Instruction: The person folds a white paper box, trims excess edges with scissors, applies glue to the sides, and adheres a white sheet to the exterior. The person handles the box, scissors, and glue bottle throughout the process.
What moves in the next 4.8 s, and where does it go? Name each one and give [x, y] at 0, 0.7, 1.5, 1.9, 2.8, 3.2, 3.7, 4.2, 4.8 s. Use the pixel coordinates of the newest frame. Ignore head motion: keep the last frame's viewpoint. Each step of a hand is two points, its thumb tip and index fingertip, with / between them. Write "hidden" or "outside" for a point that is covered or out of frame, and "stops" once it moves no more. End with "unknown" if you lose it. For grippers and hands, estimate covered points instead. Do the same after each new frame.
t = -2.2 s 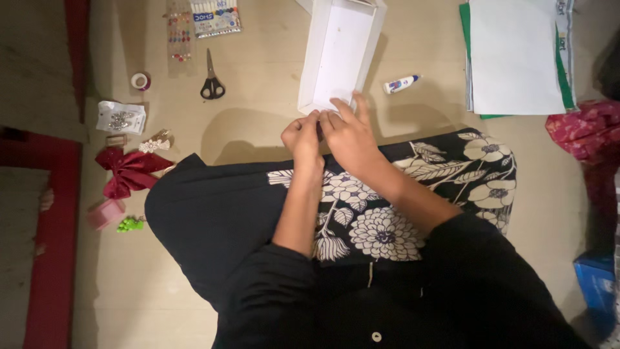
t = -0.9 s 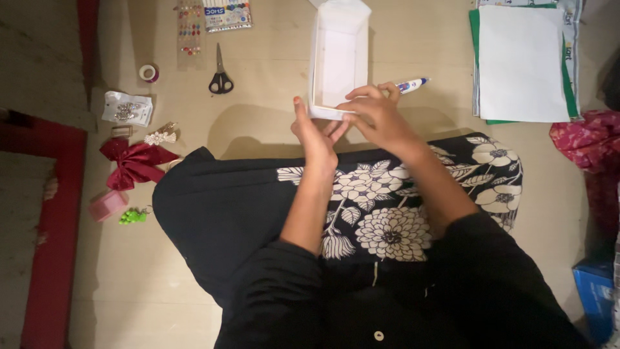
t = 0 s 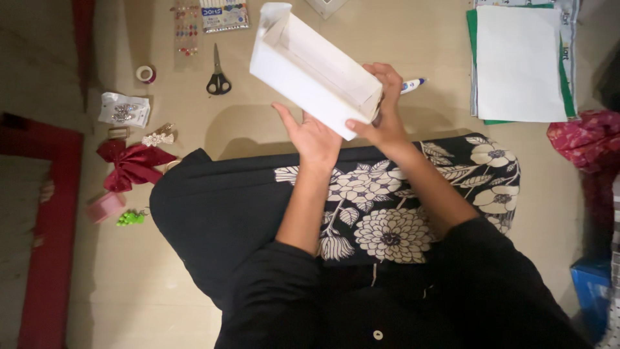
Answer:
white paper-covered box: [316, 72] [321, 53] [347, 100] [366, 99] [220, 59] [217, 58] [236, 56] [304, 65] [362, 84]
left hand: [274, 106]/[318, 80] [390, 130]/[386, 78] [254, 74]/[290, 69] [301, 85]/[326, 88] [249, 85]/[215, 89] [246, 78]/[212, 84] [256, 82]/[228, 84] [294, 78]/[293, 73] [329, 64]/[338, 55]
right hand: [344, 123]/[378, 63] [397, 91]/[353, 89] [402, 111]/[433, 32] [463, 55]/[442, 35] [249, 114]/[253, 98] [243, 109]/[247, 98] [287, 84]/[284, 77] [367, 88]/[364, 63] [383, 99]/[390, 90]

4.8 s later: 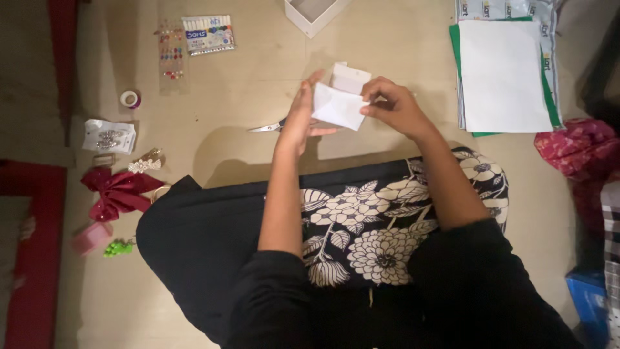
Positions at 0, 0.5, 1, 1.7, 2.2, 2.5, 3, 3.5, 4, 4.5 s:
left hand: [308, 80]/[317, 70] [330, 103]/[326, 100] [336, 106]/[327, 103] [336, 103]/[328, 103] [341, 119]/[332, 81] [332, 113]/[328, 89] [338, 100]/[344, 86] [341, 107]/[338, 79] [343, 114]/[338, 114] [347, 118]/[342, 100]
right hand: [362, 110]/[368, 102] [367, 110]/[367, 94] [358, 109]/[360, 104] [355, 107]/[360, 94] [359, 105]/[363, 96] [357, 105]/[361, 92] [354, 105]/[362, 70] [351, 109]/[359, 73] [345, 114]/[351, 82] [349, 112]/[356, 85]

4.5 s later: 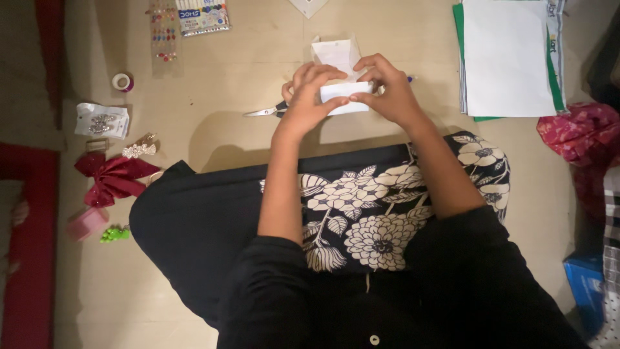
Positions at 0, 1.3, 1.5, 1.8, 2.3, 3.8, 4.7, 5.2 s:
white paper-covered box: [340, 78] [230, 50] [209, 70] [215, 74] [215, 69] [204, 71] [213, 69] [213, 70]
black-handled scissors: [273, 111] [273, 111] [273, 111] [265, 109] [295, 107] hidden hidden hidden
left hand: [347, 103]/[342, 84] [272, 72]/[236, 68] [248, 82]/[215, 86] [260, 87]/[222, 88] [265, 85]/[223, 79] [277, 75]/[242, 68] [284, 75]/[255, 66] [284, 75]/[261, 66]
right hand: [350, 97]/[357, 69] [321, 119]/[316, 110] [297, 118]/[288, 103] [297, 109]/[295, 106] [324, 114]/[327, 104] [296, 125]/[301, 106] [299, 113]/[301, 102] [299, 115]/[301, 104]

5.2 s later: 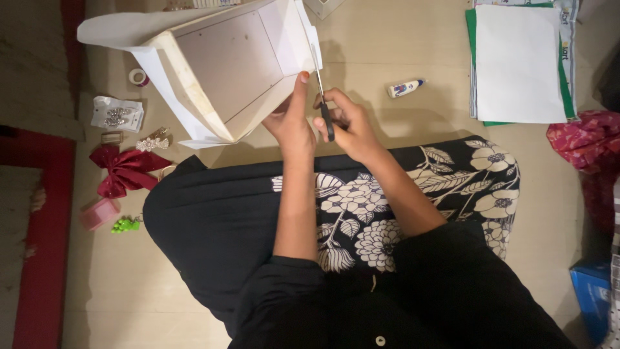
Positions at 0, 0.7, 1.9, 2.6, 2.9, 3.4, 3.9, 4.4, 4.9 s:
white paper-covered box: [231, 70] [229, 67] [234, 64] [239, 60] [249, 59] [255, 57] [255, 57] [244, 57] [277, 68]
black-handled scissors: [323, 98] [321, 95] [321, 96] [324, 92] [326, 89] [331, 87] [332, 87] [329, 87] [381, 113]
left hand: [303, 77]/[280, 67] [301, 74]/[280, 67] [302, 79]/[270, 68] [304, 81]/[267, 70] [310, 83]/[275, 70] [313, 84]/[281, 71] [314, 82]/[282, 70] [305, 80]/[265, 68] [259, 72]/[282, 75]
right hand: [316, 119]/[318, 107] [316, 118]/[319, 106] [317, 116]/[321, 104] [318, 113]/[323, 99] [320, 110]/[325, 96] [322, 106]/[326, 93] [323, 105]/[328, 91] [318, 107]/[322, 91] [386, 130]/[390, 106]

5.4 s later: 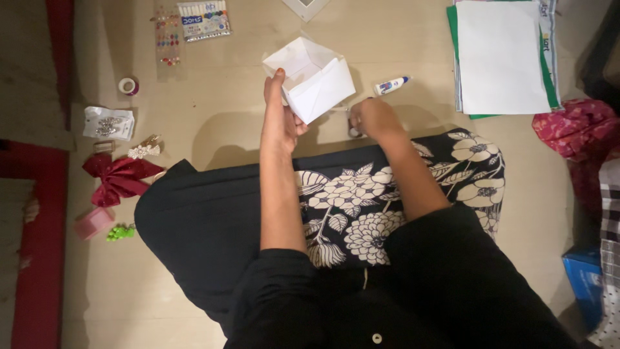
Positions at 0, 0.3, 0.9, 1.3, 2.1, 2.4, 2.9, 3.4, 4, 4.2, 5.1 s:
white paper-covered box: [309, 78] [307, 76] [327, 101] [303, 69] [309, 100] [312, 118] [312, 125] [304, 91] [247, 70] [233, 68] [355, 201]
left hand: [279, 71]/[281, 74] [287, 74]/[267, 63] [321, 93]/[321, 90] [328, 116]/[317, 107] [324, 137]/[318, 128] [321, 135]/[310, 135] [319, 138]/[307, 136] [319, 134]/[316, 127] [313, 141]/[326, 121] [309, 134]/[313, 113] [317, 180]/[288, 128]
right hand: [360, 123]/[359, 122] [369, 93]/[369, 61] [350, 98]/[351, 96] [339, 109]/[339, 106] [335, 128]/[337, 125] [330, 130]/[330, 110] [333, 128]/[332, 108] [334, 132]/[335, 100] [341, 114]/[343, 98] [363, 90]/[349, 94] [340, 126]/[348, 122]

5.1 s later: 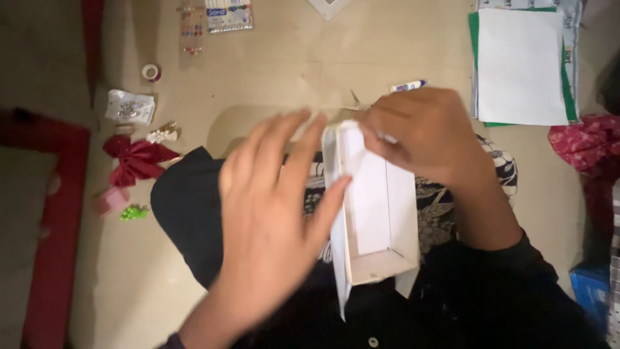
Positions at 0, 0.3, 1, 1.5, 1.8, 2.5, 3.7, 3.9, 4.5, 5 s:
white paper-covered box: [373, 206] [345, 229] [348, 238] [348, 236] [335, 213] [341, 265] [343, 273] stops
black-handled scissors: [356, 103] [356, 103] [356, 103] [359, 102] [367, 106] [458, 89] [413, 203] [409, 202] [396, 196] [392, 196]
left hand: [338, 186]/[312, 130] [336, 164]/[334, 152] [337, 181]/[342, 172] [333, 173]/[335, 167] [315, 153]/[314, 145] [355, 195]/[361, 189] [370, 206]/[369, 200] [370, 204]/[367, 198] [368, 204]/[371, 194] [367, 203]/[354, 180]
right hand: [362, 127]/[371, 123] [351, 167]/[356, 162] [372, 116]/[372, 105] [373, 129]/[383, 109] [379, 119]/[385, 111] [469, 120]/[463, 113] [438, 249]/[420, 213] [436, 249]/[415, 211] [432, 242]/[403, 209] [426, 241]/[400, 213]

